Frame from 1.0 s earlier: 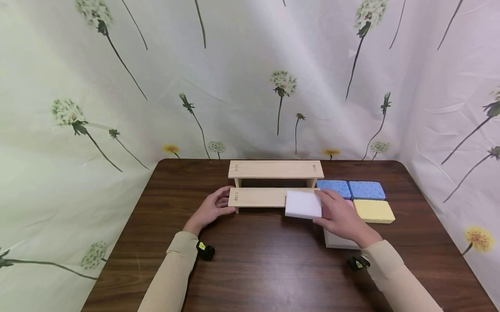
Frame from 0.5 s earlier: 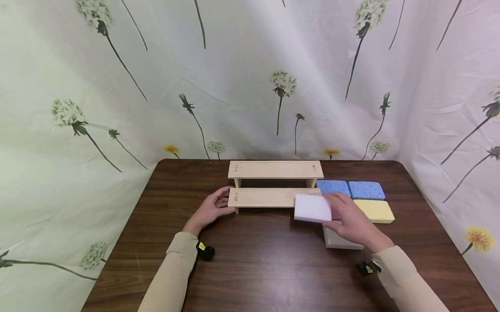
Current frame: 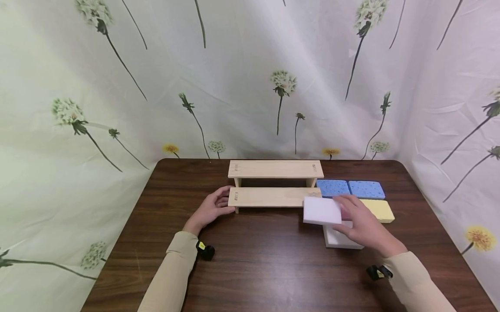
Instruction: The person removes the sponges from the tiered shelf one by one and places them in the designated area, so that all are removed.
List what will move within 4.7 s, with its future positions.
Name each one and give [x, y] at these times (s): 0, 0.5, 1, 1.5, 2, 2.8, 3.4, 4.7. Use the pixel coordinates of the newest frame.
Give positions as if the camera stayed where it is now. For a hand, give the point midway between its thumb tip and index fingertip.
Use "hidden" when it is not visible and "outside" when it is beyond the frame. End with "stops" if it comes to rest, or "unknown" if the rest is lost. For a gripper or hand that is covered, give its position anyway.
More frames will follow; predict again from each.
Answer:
white rectangular sponge: [322, 211] [333, 212] [347, 215] [360, 218] [374, 220] [388, 231] [389, 236] [390, 244]
right hand: [322, 212] [333, 213] [348, 216] [362, 219] [375, 222] [390, 232] [392, 237] [393, 246]

